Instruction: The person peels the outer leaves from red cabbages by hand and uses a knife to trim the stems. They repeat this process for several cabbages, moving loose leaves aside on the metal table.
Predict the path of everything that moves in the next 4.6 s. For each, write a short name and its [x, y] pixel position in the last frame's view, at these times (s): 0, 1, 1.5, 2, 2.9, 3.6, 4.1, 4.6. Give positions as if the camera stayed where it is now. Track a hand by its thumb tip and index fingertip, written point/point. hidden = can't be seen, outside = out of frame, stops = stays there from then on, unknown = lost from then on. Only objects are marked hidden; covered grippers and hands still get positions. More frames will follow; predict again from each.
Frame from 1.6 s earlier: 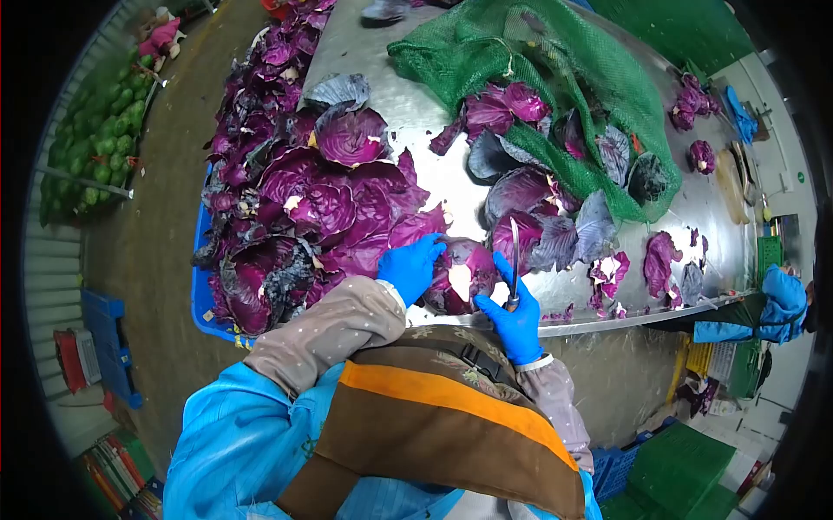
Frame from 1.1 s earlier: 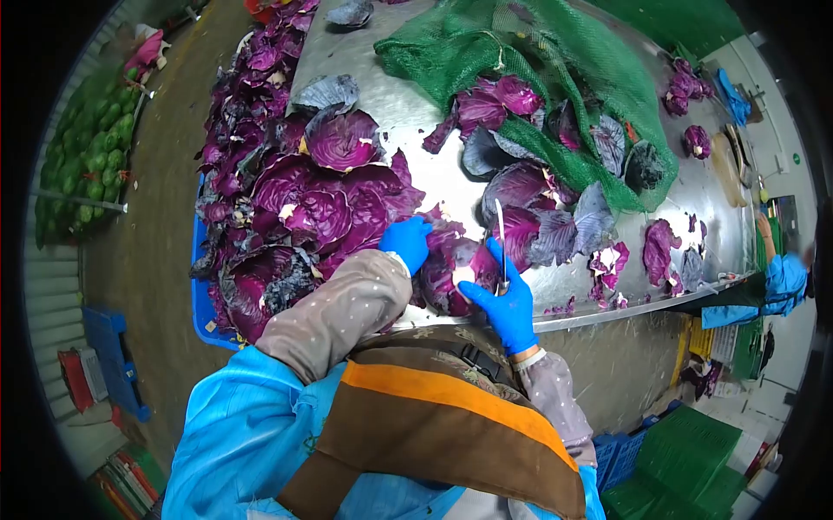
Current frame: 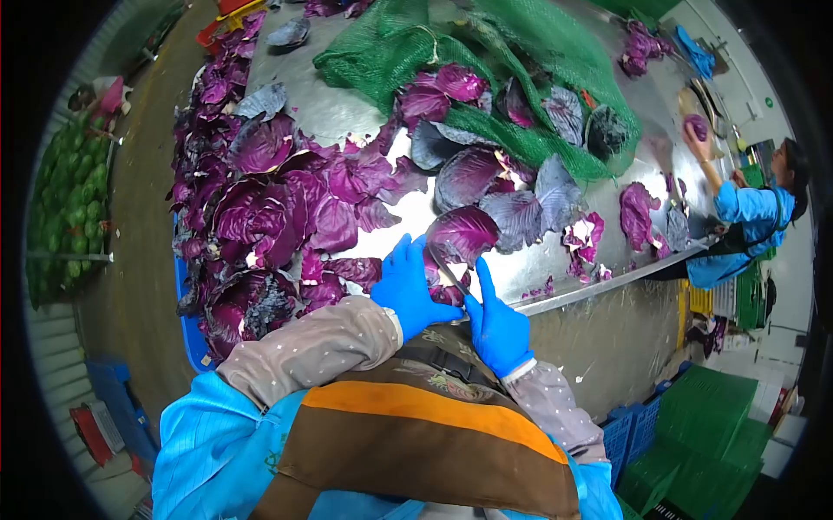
curved knife: [450, 276] hidden hidden [498, 260] [460, 269] [431, 268] [496, 247] [448, 282]
large red cabbage: [440, 277] [462, 287] [444, 269] [443, 284] [410, 265] [403, 273] [378, 271] [398, 305]
left hand: [455, 311]/[416, 239] [454, 331]/[471, 254] [447, 312]/[426, 221] [442, 325]/[425, 238] [410, 280]/[390, 221] [415, 290]/[382, 229] [363, 311]/[364, 219] [365, 329]/[389, 259]
right hand: [466, 302]/[485, 262] [499, 261]/[504, 258] [508, 245]/[517, 242] [464, 282]/[482, 236] [443, 289]/[456, 242] [439, 284]/[445, 271] [498, 272]/[499, 235] [461, 317]/[455, 298]

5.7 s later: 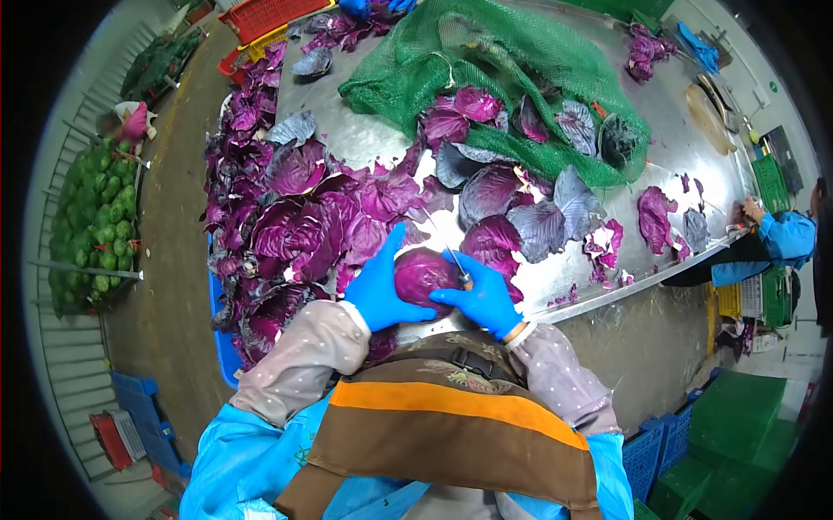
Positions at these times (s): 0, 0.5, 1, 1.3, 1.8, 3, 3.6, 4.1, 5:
curved knife: [453, 260] [505, 250] [478, 270] [484, 259] [483, 252] [521, 237] [475, 235] [481, 232] [494, 227]
large red cabbage: [424, 279] [440, 271] [457, 252] [470, 251] [462, 252] [452, 284] [441, 281] [410, 267] [446, 286]
left hand: [432, 315]/[400, 226] [443, 302]/[423, 235] [474, 281]/[440, 226] [480, 279]/[447, 224] [474, 281]/[448, 223] [458, 320]/[439, 239] [448, 309]/[416, 243] [380, 288]/[390, 241] [438, 343]/[439, 223]
right hand: [436, 293]/[450, 255] [481, 275]/[486, 250] [491, 298]/[501, 261] [496, 293]/[503, 267] [492, 274]/[504, 245] [514, 250]/[527, 261] [467, 254]/[476, 236] [459, 308]/[463, 260] [495, 257]/[475, 274]

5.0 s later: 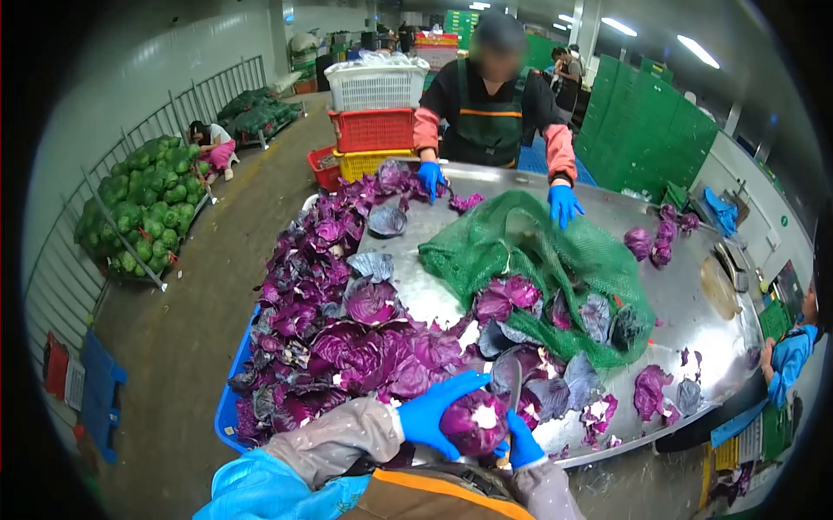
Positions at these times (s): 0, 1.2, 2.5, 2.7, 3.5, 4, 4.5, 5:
curved knife: [515, 390] [497, 414] [527, 405] [544, 416] [467, 411] [512, 420] [458, 425] [447, 443]
large red cabbage: [474, 422] [448, 424] [473, 424] [475, 427] [468, 431] [450, 419] [440, 427] [448, 427]
left hand: [460, 457]/[484, 380] [449, 452]/[431, 403] [470, 446]/[464, 394] [470, 450]/[479, 401] [471, 463]/[474, 407] [448, 438]/[448, 392] [419, 416]/[436, 405] [439, 425]/[460, 405]
right hand: [511, 411]/[493, 420] [483, 430]/[496, 412] [517, 416]/[526, 417] [529, 424]/[540, 424] [465, 433]/[480, 421] [503, 425]/[507, 416] [468, 450]/[472, 416] [468, 458]/[472, 444]

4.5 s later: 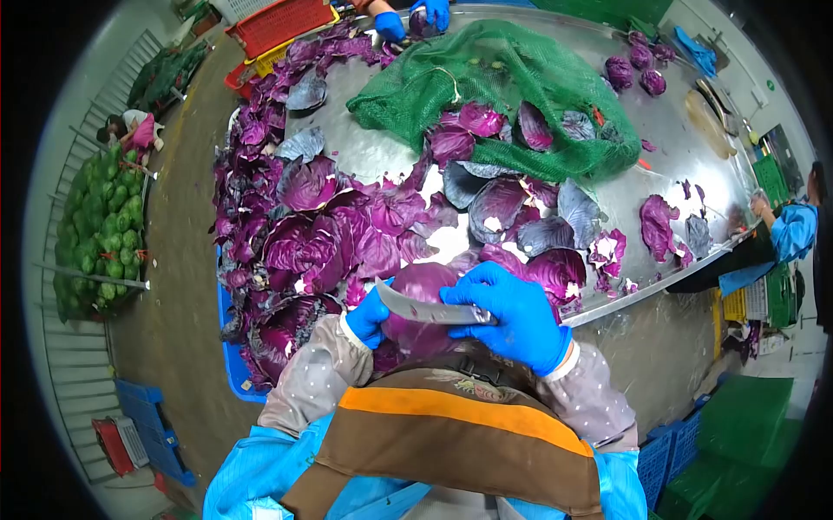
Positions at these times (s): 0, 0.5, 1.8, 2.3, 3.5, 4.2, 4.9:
curved knife: [432, 309] [427, 335] [550, 251] [558, 324] [656, 285] [588, 245] [458, 302]
large red cabbage: [423, 307] [430, 306] [425, 283] [535, 256] [653, 82] stops
small dark red cabbage: hidden hidden hidden hidden [612, 124] [488, 221] [432, 300]
left hand: [392, 302]/[414, 279] [408, 314]/[434, 275] [438, 257]/[468, 249] [526, 291]/[523, 234] [630, 159]/[632, 136] [483, 261]/[489, 180] [447, 322]/[405, 276]
right hand: [456, 340]/[445, 293] [460, 349]/[459, 329] [487, 301]/[499, 251] [596, 272]/[570, 262] [664, 261]/[649, 252] [566, 276]/[560, 254] [478, 328]/[477, 318]

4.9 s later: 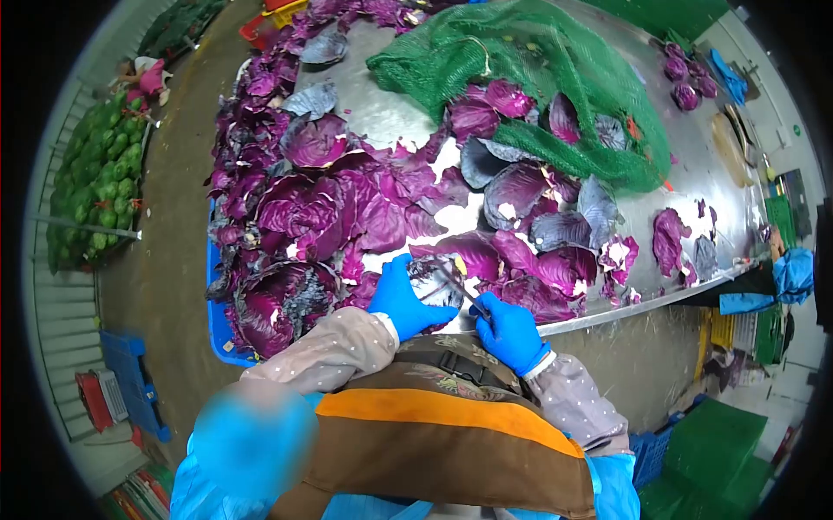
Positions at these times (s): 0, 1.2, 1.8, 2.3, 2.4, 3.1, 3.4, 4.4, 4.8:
curved knife: [462, 289] [478, 229] [521, 193] [522, 203] [519, 218] [472, 229] [474, 264] [506, 219] [507, 257]
small dark red cabbage: [435, 283] [454, 258] [458, 259] [427, 283] [430, 283] [437, 272] [444, 264] [464, 291] [461, 291]
purple cabbage leaf: hidden hidden hidden [473, 229] [466, 202] stops
left hand: [448, 310]/[409, 254] [470, 296]/[435, 217] [431, 311]/[402, 267] [428, 274]/[410, 243] [417, 265]/[407, 247] [415, 282]/[437, 202] [461, 291]/[429, 225] [470, 318]/[472, 252] [413, 283]/[413, 278]
right hand: [479, 319]/[480, 309] [475, 259]/[487, 230] [485, 218]/[499, 223] [484, 228]/[506, 211] [470, 256]/[506, 214] [456, 290]/[449, 240] [476, 291]/[496, 249] [495, 250]/[507, 240] [475, 274]/[498, 232]

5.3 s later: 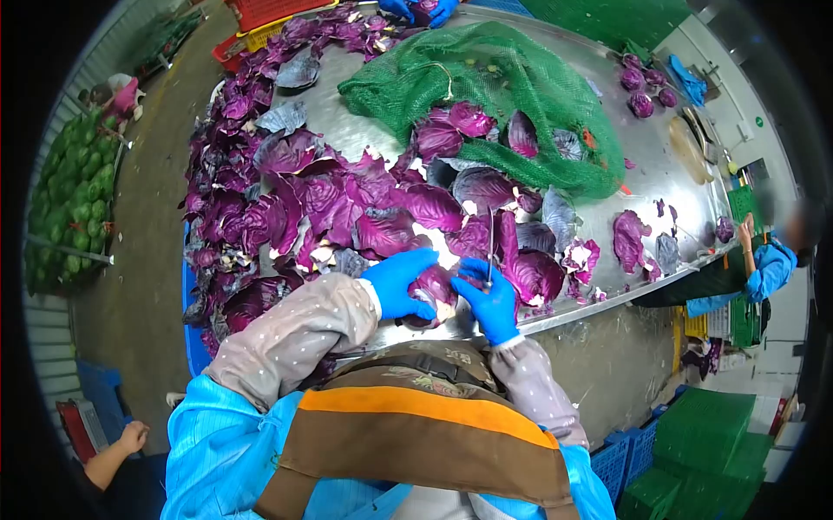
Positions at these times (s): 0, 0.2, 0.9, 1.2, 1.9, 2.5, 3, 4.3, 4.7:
curved knife: [491, 253] [470, 261] [450, 270] [454, 264] [461, 254] [495, 255] [441, 266] [425, 253] [438, 221]
small dark red cabbage: [431, 292] [417, 286] [424, 280] [430, 282] [435, 282] [385, 313] [397, 308] [425, 252] [426, 255]
left hand: [428, 313]/[435, 255] [424, 314]/[409, 249] [430, 313]/[411, 244] [435, 313]/[416, 245] [441, 311]/[417, 243] [386, 342]/[368, 280] [406, 327]/[370, 282] [436, 288]/[419, 222] [434, 290]/[416, 222]
right hand: [454, 282]/[465, 262] [442, 302]/[451, 275] [450, 281]/[457, 255] [452, 277]/[454, 262] [457, 258]/[460, 254] [454, 283]/[464, 263] [417, 307]/[426, 294] [436, 278]/[452, 241] [437, 252]/[448, 233]

